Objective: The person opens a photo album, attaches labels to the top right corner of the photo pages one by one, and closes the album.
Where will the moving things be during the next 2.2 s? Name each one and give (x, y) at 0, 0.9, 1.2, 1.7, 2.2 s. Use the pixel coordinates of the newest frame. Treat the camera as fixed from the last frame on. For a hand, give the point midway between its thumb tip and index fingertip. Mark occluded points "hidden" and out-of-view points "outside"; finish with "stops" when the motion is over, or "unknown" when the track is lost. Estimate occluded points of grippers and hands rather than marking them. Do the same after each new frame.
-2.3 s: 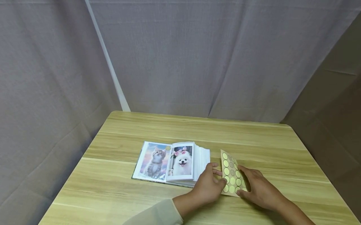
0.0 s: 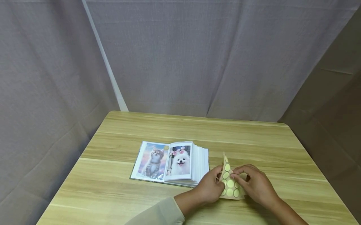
left hand: (232, 177) (228, 172) (226, 174) (227, 178) (226, 182)

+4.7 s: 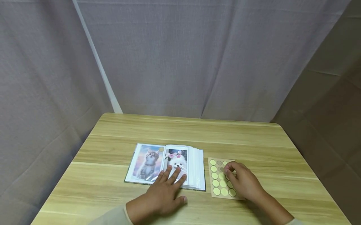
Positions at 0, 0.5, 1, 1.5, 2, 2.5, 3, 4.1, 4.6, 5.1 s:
round gold sticker: (224, 170) (220, 167) (216, 164) (212, 162) (209, 160) (205, 158) (202, 156) (198, 154) (196, 152) (194, 152)
right hand: (230, 169) (226, 166) (223, 164) (220, 161) (216, 159) (213, 157) (211, 156) (206, 153) (204, 151) (202, 150)

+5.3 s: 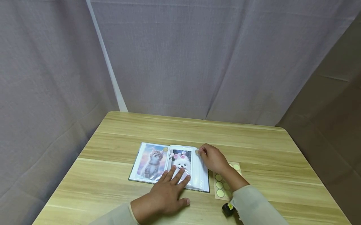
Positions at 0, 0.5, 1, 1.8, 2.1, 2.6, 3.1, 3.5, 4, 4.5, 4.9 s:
round gold sticker: (197, 153) (196, 152) (194, 151) (191, 150) stops
right hand: (206, 151) (204, 149) (202, 148) (200, 148) (199, 148) (198, 149) (197, 150) (196, 148) (198, 154) (200, 173) (201, 180)

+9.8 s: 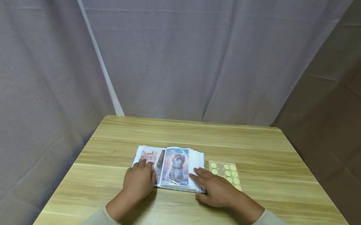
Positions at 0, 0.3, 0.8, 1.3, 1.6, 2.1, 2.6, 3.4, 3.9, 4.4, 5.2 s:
sheet of round gold stickers: (227, 174) (227, 174) (227, 174) (227, 174) (227, 174) (227, 174) (227, 174) (225, 180) (226, 181) (227, 185) (227, 186)
left hand: (159, 170) (174, 171) (190, 180) (199, 186) (204, 189) (213, 192) (216, 191) (220, 182) (219, 176) (226, 180) (227, 182)
right hand: (199, 183) (201, 181) (208, 179) (217, 179) (222, 179) (228, 179) (232, 180) (232, 180) (232, 180) (228, 179) (231, 174)

